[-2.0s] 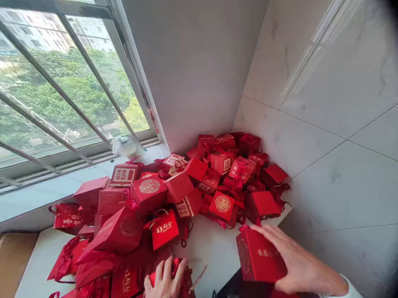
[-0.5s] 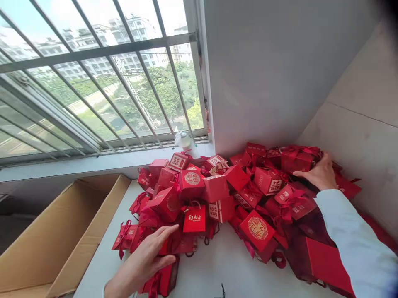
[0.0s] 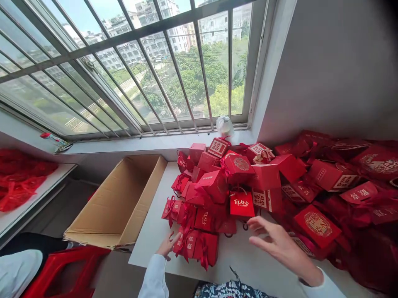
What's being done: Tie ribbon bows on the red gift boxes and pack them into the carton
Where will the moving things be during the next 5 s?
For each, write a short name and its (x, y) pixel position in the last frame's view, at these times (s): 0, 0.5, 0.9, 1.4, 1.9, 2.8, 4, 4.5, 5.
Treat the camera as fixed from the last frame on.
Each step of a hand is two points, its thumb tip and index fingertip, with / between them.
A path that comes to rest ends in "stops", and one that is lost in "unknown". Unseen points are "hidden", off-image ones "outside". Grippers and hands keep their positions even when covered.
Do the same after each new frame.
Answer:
short row of red ribboned gift boxes: (232, 254) (231, 260) (291, 260) (291, 253) stops
long row of red ribboned gift boxes: (196, 217) (196, 217) (196, 217) (194, 216) (208, 238) (216, 235) stops
red gift box with gold rope handle: (211, 186) (211, 186) (211, 186) (211, 186) (211, 186) (273, 193) (349, 125) stops
red gift box with round gold emblem: hidden hidden hidden hidden hidden (205, 190) (204, 194) (303, 126) (320, 118)
red hexagonal gift box with gold emblem: (238, 167) (238, 167) (238, 167) (238, 167) (238, 167) (238, 167) (238, 167) (271, 157) (281, 143)
right hand: (259, 238)/(257, 226) (251, 256)/(253, 248) (331, 266)/(340, 275) (224, 220)/(228, 217) (240, 240)/(250, 237) (278, 199)/(281, 175) (207, 187)/(208, 185) (316, 123)/(301, 128) unknown

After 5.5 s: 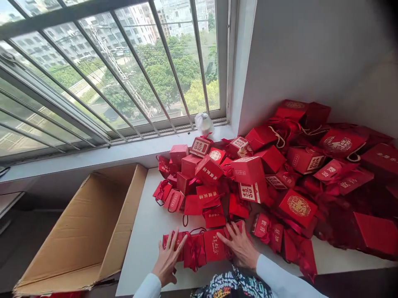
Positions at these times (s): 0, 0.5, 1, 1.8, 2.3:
long row of red ribboned gift boxes: (202, 247) (203, 247) (194, 243) (281, 166) (387, 73)
left hand: (178, 281)/(186, 236) (187, 262)/(189, 235) (184, 260)/(190, 233) unknown
right hand: (240, 260)/(217, 234) (233, 262)/(219, 229) (239, 228)/(233, 220) (301, 216)/(289, 170) unknown

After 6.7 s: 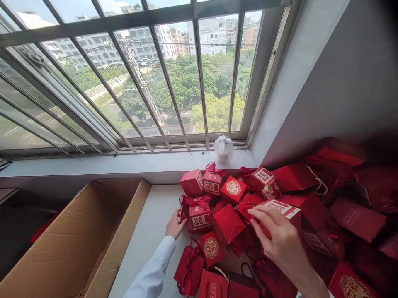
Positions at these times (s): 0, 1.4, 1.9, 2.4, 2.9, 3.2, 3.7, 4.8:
large open cardboard carton: (78, 242) hidden hidden outside outside (85, 290) stops
red gift box with satin bow: (189, 269) (189, 269) (189, 269) (189, 269) (189, 269) (193, 270) (201, 271) outside
right hand: (259, 220)/(251, 213) (170, 257)/(163, 256) outside/(141, 294) outside/(151, 291) outside outside/(220, 288) (198, 290)/(203, 245) unknown

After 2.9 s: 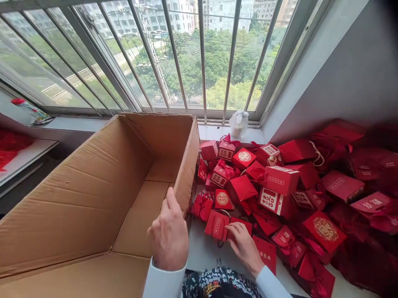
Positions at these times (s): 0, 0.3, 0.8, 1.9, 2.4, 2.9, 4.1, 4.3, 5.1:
large open cardboard carton: (121, 207) (142, 185) stops
red gift box with satin bow: (202, 206) (205, 204) (210, 201) (289, 252) (302, 249) (313, 279) (274, 261) (272, 248) (270, 246)
left hand: (175, 205)/(171, 188) (212, 220)/(216, 202) (202, 235)/(201, 223) (288, 266)/(254, 209) outside/(305, 245) (301, 277)/(306, 278) (283, 248)/(277, 242) (276, 236)/(270, 228) (267, 251)/(263, 243)
right hand: (233, 239)/(225, 229) (224, 230)/(223, 213) (208, 211)/(213, 186) (335, 295)/(318, 222) outside/(336, 228) outside/(343, 248) (283, 244)/(281, 236) (279, 236)/(279, 232) (280, 247)/(275, 241)

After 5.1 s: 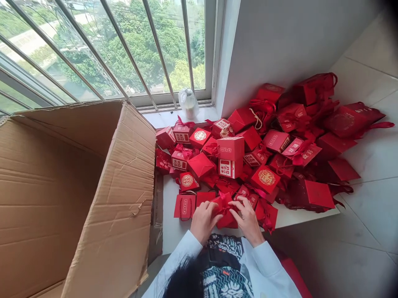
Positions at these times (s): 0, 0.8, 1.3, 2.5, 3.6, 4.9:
left hand: (222, 216)/(219, 210) (218, 203)/(216, 208) (217, 205)/(213, 208) (225, 208)/(223, 208) (223, 209)/(222, 207) (216, 220)/(209, 220)
right hand: (232, 208)/(229, 205) (231, 209)/(229, 210) (232, 208)/(229, 210) (227, 222)/(218, 218) (238, 205)/(234, 209) (228, 212)/(222, 205)

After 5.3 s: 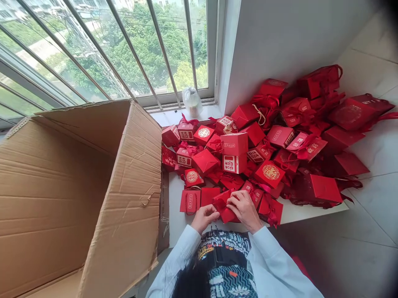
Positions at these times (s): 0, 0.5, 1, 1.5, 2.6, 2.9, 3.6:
red gift box with satin bow: (225, 206) (229, 206) (232, 203) (218, 198) (96, 269) (157, 216) (192, 226)
left hand: (223, 212)/(216, 217) (218, 202)/(218, 202) (230, 220)/(224, 187) (216, 210)/(198, 169) outside/(93, 186) (115, 288)/(112, 170) (182, 231)/(178, 179)
right hand: (227, 203)/(227, 204) (240, 204)/(238, 200) (236, 215)/(237, 188) (233, 218)/(229, 176) unknown

